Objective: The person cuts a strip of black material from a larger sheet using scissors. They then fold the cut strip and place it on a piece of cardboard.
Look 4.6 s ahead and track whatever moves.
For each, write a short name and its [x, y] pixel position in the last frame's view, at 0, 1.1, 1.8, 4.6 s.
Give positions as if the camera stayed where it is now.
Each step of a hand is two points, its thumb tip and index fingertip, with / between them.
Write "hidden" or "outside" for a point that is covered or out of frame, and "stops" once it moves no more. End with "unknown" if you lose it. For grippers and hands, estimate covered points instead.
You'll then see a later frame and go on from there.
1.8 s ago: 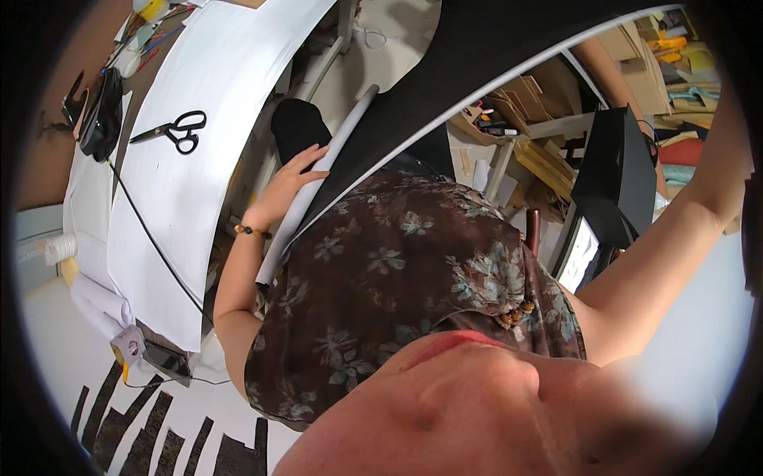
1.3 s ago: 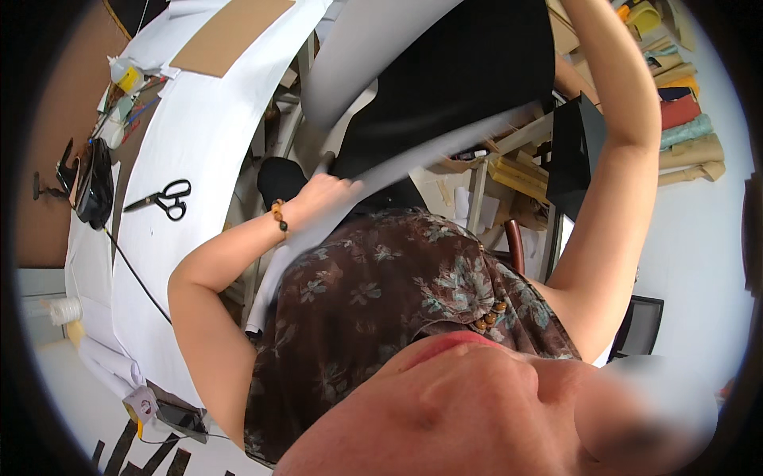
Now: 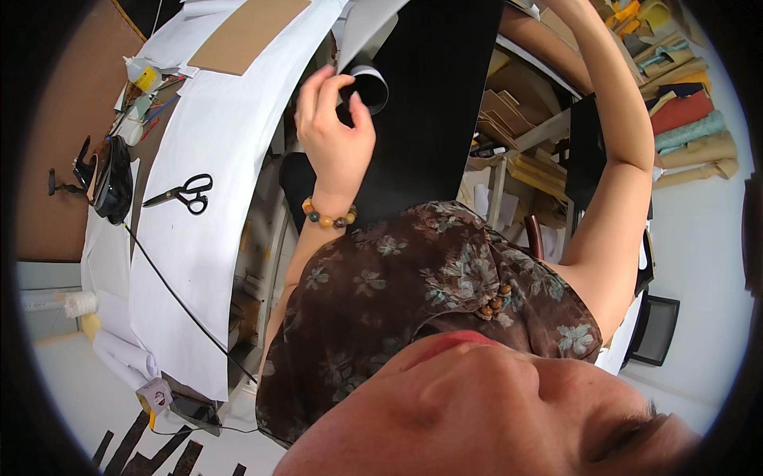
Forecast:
black sheet with white backing: [429, 101] [386, 127] [418, 132] [149, 126]
left hand: [351, 99]/[352, 85] [306, 123]/[306, 134] [331, 211]/[334, 206] [155, 239]/[142, 220]

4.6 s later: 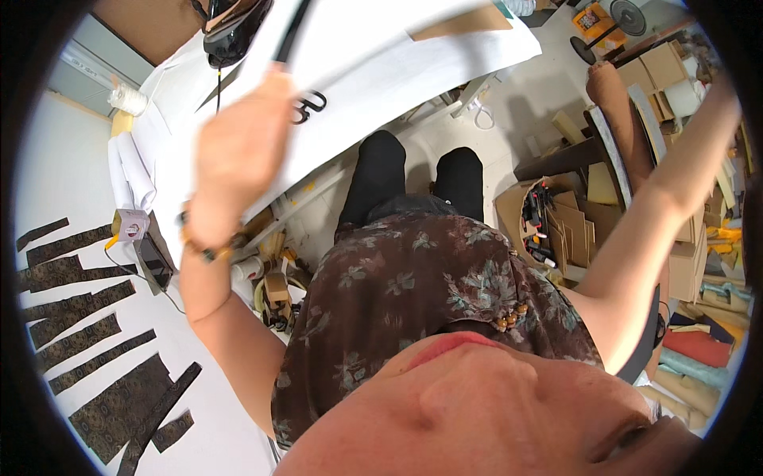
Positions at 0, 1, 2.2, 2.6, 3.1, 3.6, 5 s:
black sheet with white backing: [358, 24] [375, 93] [382, 134] [382, 132] [383, 133] [382, 131] [402, 61]
black tailor's scissors: [298, 107] [278, 88] [410, 204] [404, 195] [403, 195] [416, 201] [264, 99]
left hand: [280, 105]/[287, 84] [391, 149]/[405, 126] [375, 124]/[378, 121] [375, 123]/[379, 121] [375, 124]/[379, 122] [376, 123]/[380, 121] [370, 109]/[344, 67]

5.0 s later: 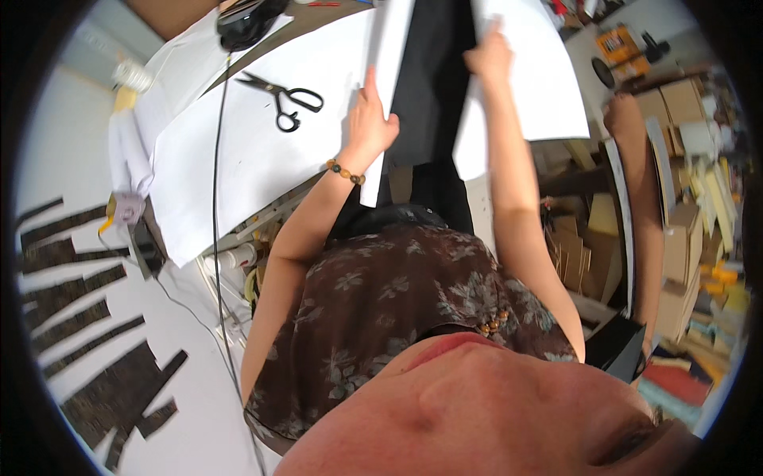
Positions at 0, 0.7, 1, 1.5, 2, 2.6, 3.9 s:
black sheet with white backing: [432, 71] [364, 107] [301, 115] [293, 101] [313, 119] [402, 75] [441, 48]
right hand: [477, 50]/[500, 19] [659, 114]/[656, 92] [513, 83]/[499, 61] [432, 100]/[439, 74] [421, 112]/[434, 72] [514, 138]/[536, 108] [297, 97]/[300, 90]

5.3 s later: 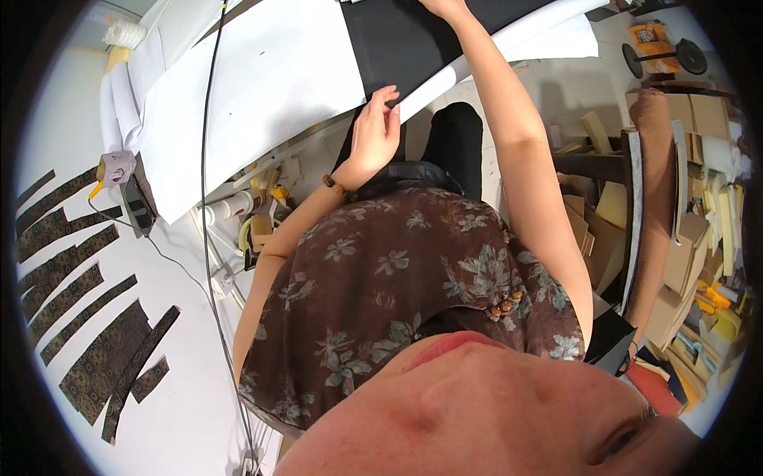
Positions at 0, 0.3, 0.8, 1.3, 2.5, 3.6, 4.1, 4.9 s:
black sheet with white backing: [423, 42] [412, 68] [405, 76] [416, 95] [413, 118] [413, 123] stops
black tailor's scissors: hidden hidden hidden [498, 126] [433, 207] [428, 203] stops
left hand: [402, 110]/[400, 99] [419, 153]/[423, 141] [392, 122]/[388, 109] [408, 145]/[394, 95] [398, 148]/[400, 102] [407, 153]/[401, 96] [409, 154]/[402, 96] [405, 148]/[403, 157]
right hand: outside outside outside [482, 155]/[483, 139] [434, 242]/[426, 239] [427, 245]/[421, 238] stops

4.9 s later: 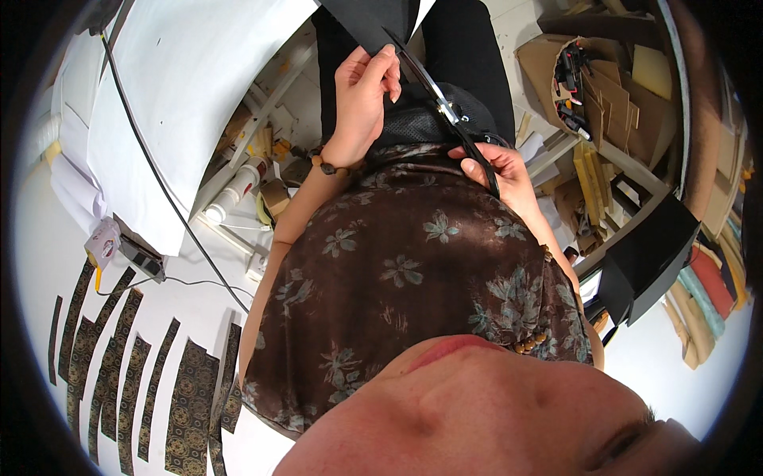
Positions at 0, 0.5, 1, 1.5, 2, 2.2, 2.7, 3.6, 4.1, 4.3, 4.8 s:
black sheet with white backing: [381, 17] [394, 15] [396, 13] [398, 13] [400, 10] [404, 6] [393, 1] outside outside outside outside
black tailor's scissors: [446, 109] [449, 103] [445, 98] [437, 93] [429, 81] [428, 80] [425, 79] [416, 69] [402, 53] [403, 54] [398, 44]
left hand: [388, 50]/[390, 63] [403, 57]/[407, 67] [390, 45]/[390, 64] [386, 49]/[397, 59] [393, 52]/[393, 71] [359, 33]/[339, 37] [380, 43]/[336, 10] [382, 53]/[331, 16] [353, 32]/outside [365, 28]/outside [373, 29]/outside
right hand: [462, 165]/[452, 157] [462, 158]/[451, 151] [462, 152]/[451, 147] [456, 148]/[446, 140] [448, 137]/[434, 129] [448, 138]/[435, 129] [445, 137]/[433, 127] [432, 124]/[420, 115] [424, 107]/[412, 103] [424, 107]/[413, 102] [414, 84]/[403, 86]

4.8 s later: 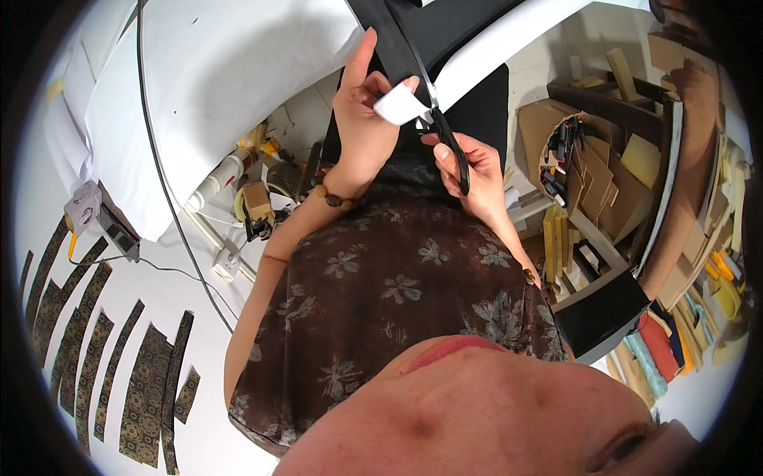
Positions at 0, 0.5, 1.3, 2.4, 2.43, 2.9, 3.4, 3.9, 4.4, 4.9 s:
black sheet with white backing: [453, 26] [459, 22] outside outside outside outside outside outside outside outside
black tailor's scissors: [433, 105] [427, 87] [431, 82] [435, 99] [434, 99] [432, 89] [430, 81] [429, 83] [424, 74] [419, 60]
left hand: [417, 85]/[373, 34] [366, 46]/[363, 13] outside [381, 25]/outside [380, 25]/outside [378, 22]/outside [379, 21]/outside [371, 19]/outside [364, 19]/outside [362, 20]/outside
right hand: [437, 148]/[425, 143] [434, 133]/[421, 134] [438, 128]/[426, 132] [443, 153]/[433, 141] [442, 153]/[432, 141] [439, 145]/[431, 132] [438, 138]/[431, 125] [438, 141]/[429, 127] [432, 130]/[425, 119] [427, 114]/[420, 105]

